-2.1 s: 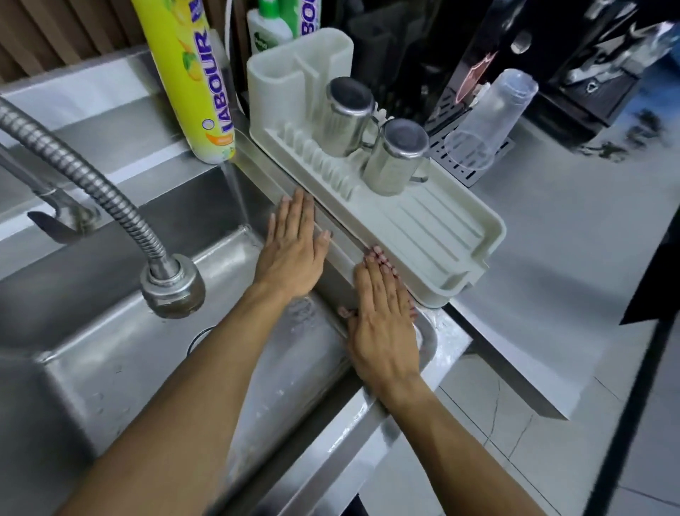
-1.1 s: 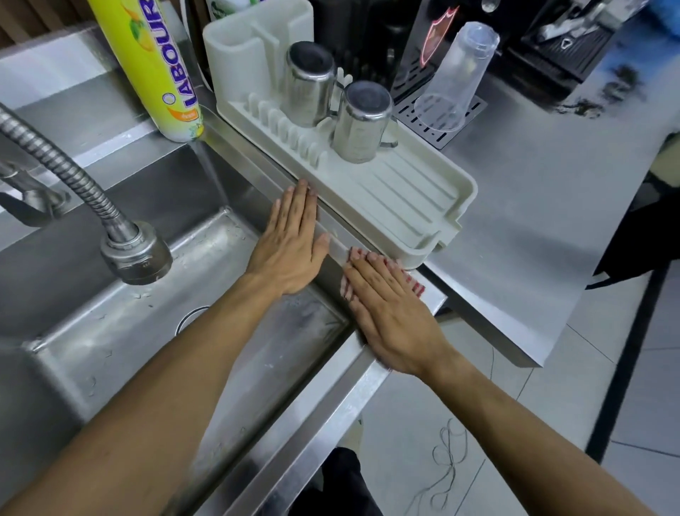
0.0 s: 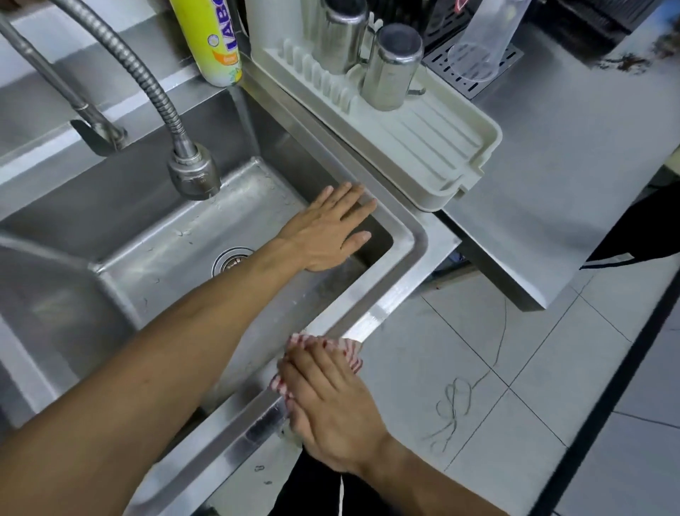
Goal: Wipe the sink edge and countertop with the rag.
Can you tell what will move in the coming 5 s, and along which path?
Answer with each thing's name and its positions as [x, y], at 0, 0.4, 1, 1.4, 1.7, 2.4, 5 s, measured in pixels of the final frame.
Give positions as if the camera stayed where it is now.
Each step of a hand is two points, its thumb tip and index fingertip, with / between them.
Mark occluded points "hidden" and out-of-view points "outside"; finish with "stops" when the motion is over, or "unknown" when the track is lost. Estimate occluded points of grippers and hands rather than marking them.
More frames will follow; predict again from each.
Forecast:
red and white checkered rag: [317, 364] [428, 249] [371, 304] [309, 368] [280, 382] [298, 354] [223, 119]
left hand: [366, 230]/[371, 195] [351, 287]/[346, 256] [319, 377]/[306, 336] [221, 449]/[202, 412] [146, 490]/[115, 450] [250, 407]/[247, 370] [375, 217]/[359, 210]
right hand: [295, 392]/[288, 358] [410, 259]/[405, 234] [351, 326]/[338, 302] [271, 404]/[267, 365] [249, 412]/[249, 387] [256, 351]/[290, 359] [220, 100]/[212, 112]

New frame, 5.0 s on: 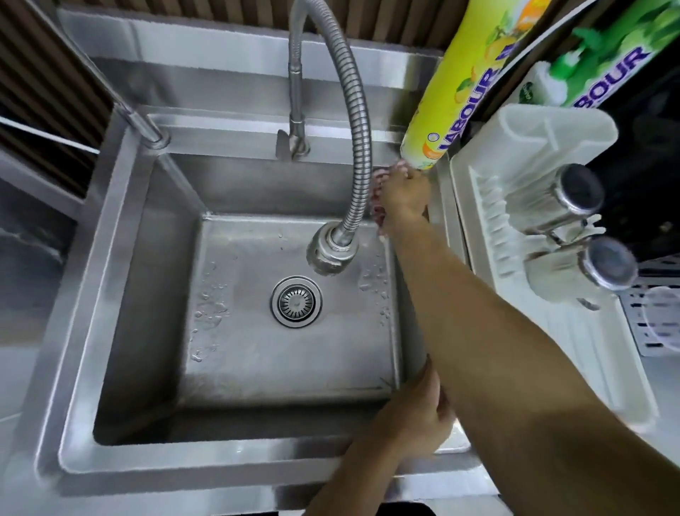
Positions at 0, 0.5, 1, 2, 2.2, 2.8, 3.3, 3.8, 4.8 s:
red and white checkered rag: [387, 191] [373, 180] [360, 169] [279, 169] [262, 171] [161, 253] [136, 320] [119, 369] [308, 421]
left hand: [451, 391]/[440, 361] [255, 340]/[272, 326] [267, 167]/[281, 130] [215, 148]/[242, 137] [205, 152]/[230, 136] [169, 174]/[181, 145] [155, 185]/[162, 150] [148, 217]/[148, 171] [159, 334]/[143, 285]

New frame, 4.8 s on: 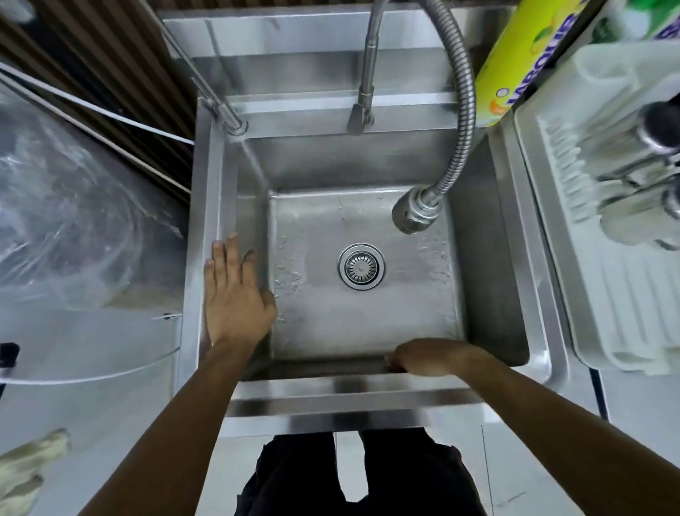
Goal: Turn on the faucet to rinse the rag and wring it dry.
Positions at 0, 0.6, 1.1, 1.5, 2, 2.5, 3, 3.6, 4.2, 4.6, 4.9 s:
red and white checkered rag: [391, 363] [402, 284] [395, 265] [378, 269] [375, 261] [373, 248] [373, 253] [388, 240] [394, 260] [400, 245] [366, 276]
metal faucet lever handle: [357, 119] [353, 119] [348, 128] [341, 125] stops
left hand: [261, 293]/[244, 253] [368, 115]/[342, 120] [334, 111]/[361, 141] [378, 238]/[390, 259] [381, 234]/[381, 235] [368, 224]/[373, 222] [338, 221]/[344, 225] [405, 258]/[388, 227] [414, 278]/[416, 264] [401, 262]/[397, 259] [389, 289]/[380, 281]
right hand: [388, 359]/[402, 370] [390, 267]/[383, 270] [406, 243]/[388, 243] [379, 246]/[374, 244] [402, 240]/[398, 234] [394, 239]/[393, 223] [408, 246]/[414, 234] [401, 226]/[397, 218] [414, 250]/[422, 244] [423, 266]/[414, 235] [391, 275]/[379, 245]

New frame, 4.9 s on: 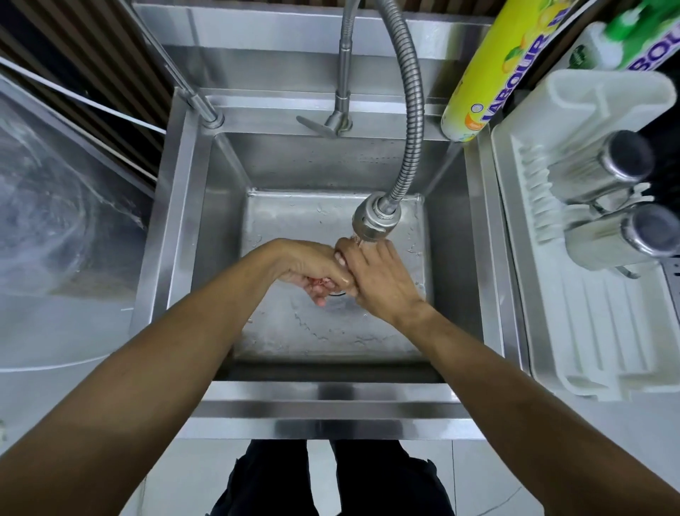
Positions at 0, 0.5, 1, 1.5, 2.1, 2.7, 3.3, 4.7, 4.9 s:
red and white checkered rag: [329, 281] [335, 262] [325, 258] [364, 251] [355, 274] [328, 274] [317, 274] [335, 263] [354, 251]
left hand: [351, 295]/[342, 287] [328, 244]/[331, 243] [309, 271]/[311, 266] [364, 291]/[357, 280] [330, 271]/[333, 266] [333, 302]/[320, 297] [300, 269]/[303, 271] [288, 282]/[298, 218] [320, 175]/[324, 174]
right hand: [357, 282]/[346, 251] [336, 274]/[338, 274] [315, 279]/[330, 257] [378, 255]/[386, 249] [351, 303]/[364, 286] [358, 288]/[346, 252] [325, 277]/[327, 279] [322, 280]/[342, 279] [345, 254]/[353, 271]

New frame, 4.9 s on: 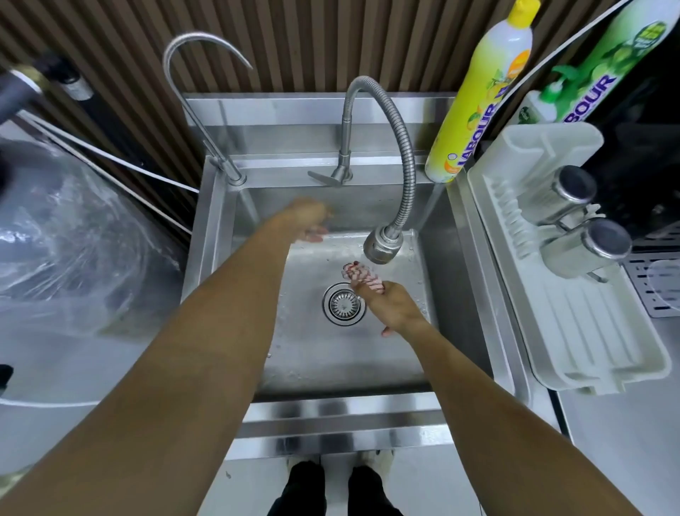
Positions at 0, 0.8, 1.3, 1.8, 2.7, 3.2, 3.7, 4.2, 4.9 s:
red and white checkered rag: [363, 278] [373, 284] [354, 299] [340, 312] [336, 313] [347, 308] [348, 304] [342, 293] [334, 285]
left hand: [330, 216]/[333, 215] [343, 174]/[335, 162] [359, 305]/[351, 304] [352, 346]/[345, 335] [347, 337]/[339, 324] [337, 289]/[340, 286] [333, 291]/[337, 287] [344, 296]/[339, 285] [325, 279]/[320, 279]
right hand: [357, 280]/[364, 296] [369, 288]/[376, 297] [362, 310]/[368, 292] [357, 307]/[353, 289] [356, 305]/[355, 294] [353, 329]/[357, 314] [347, 329]/[354, 320] [362, 299]/[355, 281] [353, 286]/[352, 280]

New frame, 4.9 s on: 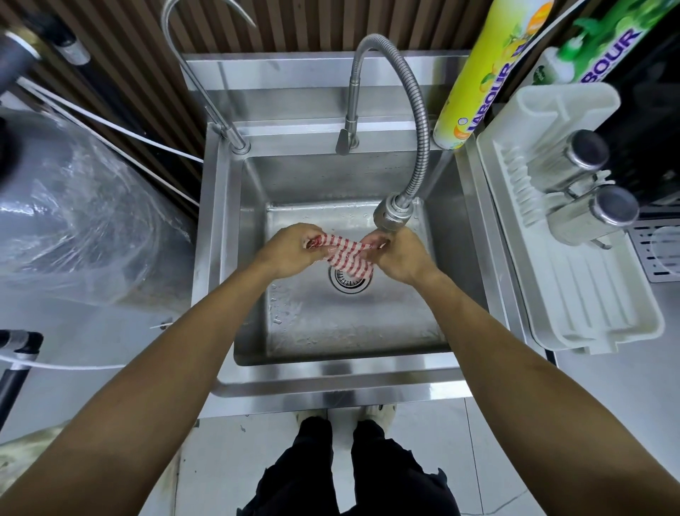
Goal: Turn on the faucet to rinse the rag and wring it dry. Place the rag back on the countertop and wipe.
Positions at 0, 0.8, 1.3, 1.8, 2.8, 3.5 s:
red and white checkered rag: [343, 254] [344, 259] [356, 268] [491, 336] [607, 382] [620, 380]
left hand: [334, 248]/[329, 249] [327, 243]/[330, 238] [340, 246]/[341, 249] [470, 314]/[470, 313] [579, 370]/[560, 372] [541, 390]/[536, 348]
right hand: [361, 255]/[360, 250] [369, 258]/[370, 236] [380, 259]/[385, 249] [534, 329]/[532, 313] [633, 370]/[654, 344] [602, 376]/[627, 356]

